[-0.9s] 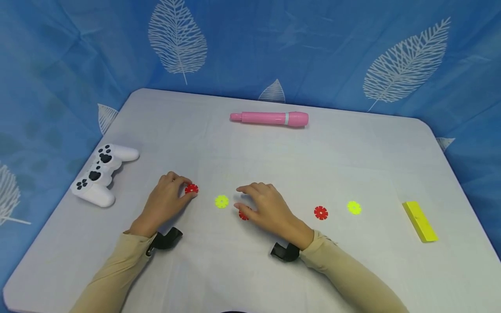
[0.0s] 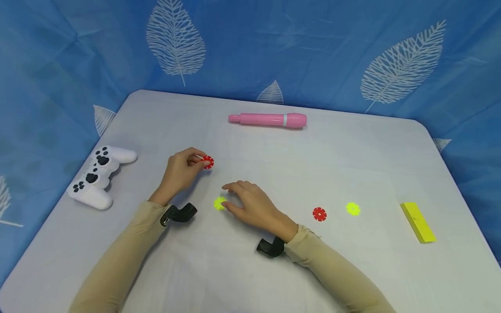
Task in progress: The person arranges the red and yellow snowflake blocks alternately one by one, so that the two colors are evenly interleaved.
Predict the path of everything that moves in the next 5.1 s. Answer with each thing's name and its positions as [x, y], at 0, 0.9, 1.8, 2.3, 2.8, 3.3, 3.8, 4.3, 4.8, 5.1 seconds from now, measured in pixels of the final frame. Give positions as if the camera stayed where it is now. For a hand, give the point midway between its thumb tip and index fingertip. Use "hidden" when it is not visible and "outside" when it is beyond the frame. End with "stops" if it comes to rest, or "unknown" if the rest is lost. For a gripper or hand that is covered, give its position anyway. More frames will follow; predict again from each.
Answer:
red snowflake block: [207, 162] [216, 154] stops
yellow snowflake block: [220, 203] [220, 203] [220, 203] [220, 203] [220, 203] [220, 203] [218, 204] [218, 204] [228, 187] [234, 176]
left hand: [208, 160] [217, 150] [220, 154] stops
right hand: [224, 197] [224, 186] [220, 201] [221, 202] [221, 204] [221, 204] [220, 203] [220, 202] [230, 186] [235, 174]

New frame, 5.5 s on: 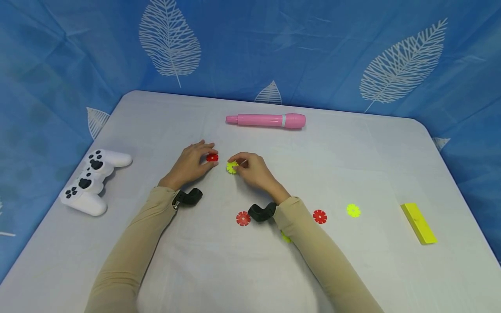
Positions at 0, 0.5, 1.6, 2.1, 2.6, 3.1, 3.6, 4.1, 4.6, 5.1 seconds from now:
yellow snowflake block: [233, 167] [229, 156] [223, 158] stops
right hand: [234, 165] [231, 153] [226, 155] [230, 156] [233, 176] [241, 203] [244, 217] stops

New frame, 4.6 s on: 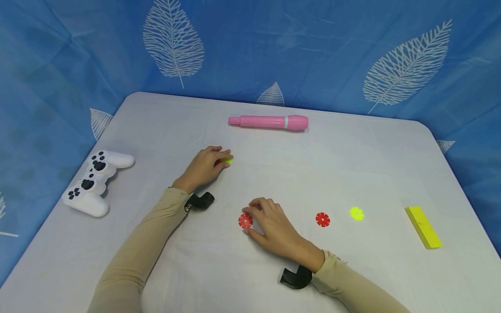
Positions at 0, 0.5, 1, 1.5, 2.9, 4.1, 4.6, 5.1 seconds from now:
red snowflake block: [245, 221] [246, 221] [247, 222] [246, 223] [247, 227] [269, 165] [243, 158] [236, 159]
right hand: [245, 221] [246, 222] [247, 225] [246, 223] [242, 230] [272, 163] [246, 155] [238, 156]

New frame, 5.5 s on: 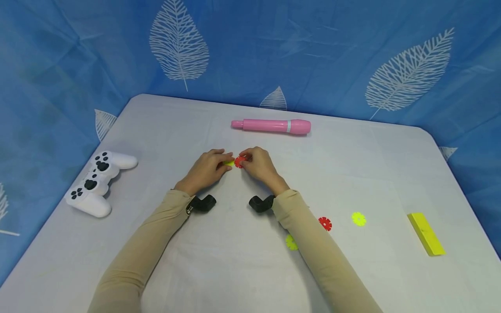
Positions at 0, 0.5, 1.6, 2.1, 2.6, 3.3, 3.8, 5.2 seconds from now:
left hand: [234, 163] [235, 163] [247, 162] stops
right hand: [242, 159] [242, 159] [261, 151] [275, 171] [290, 207] [297, 234] [294, 240] [295, 246]

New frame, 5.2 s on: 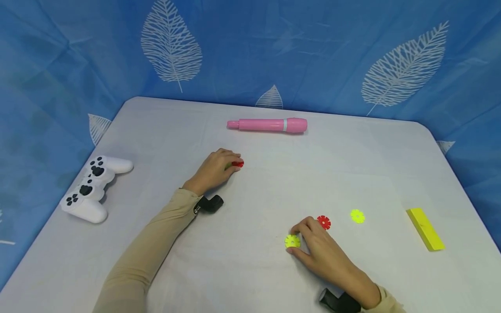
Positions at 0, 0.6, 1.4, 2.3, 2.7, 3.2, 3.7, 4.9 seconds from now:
yellow snowflake block: [293, 242] [292, 244] [293, 244] [298, 182] [271, 162] [252, 160] [251, 160] [247, 163]
right hand: [292, 246] [285, 247] [286, 247] [297, 181] [271, 160] [252, 156] stops

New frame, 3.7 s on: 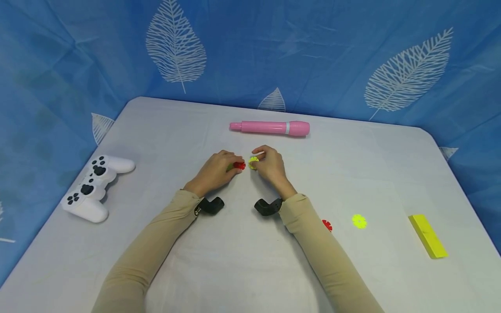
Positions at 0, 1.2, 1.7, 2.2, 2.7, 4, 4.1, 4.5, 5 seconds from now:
left hand: [244, 166] [246, 166] [250, 167] [253, 166] [253, 167] stops
right hand: [253, 158] [253, 160] [271, 171] [306, 192] [326, 217] [325, 228] stops

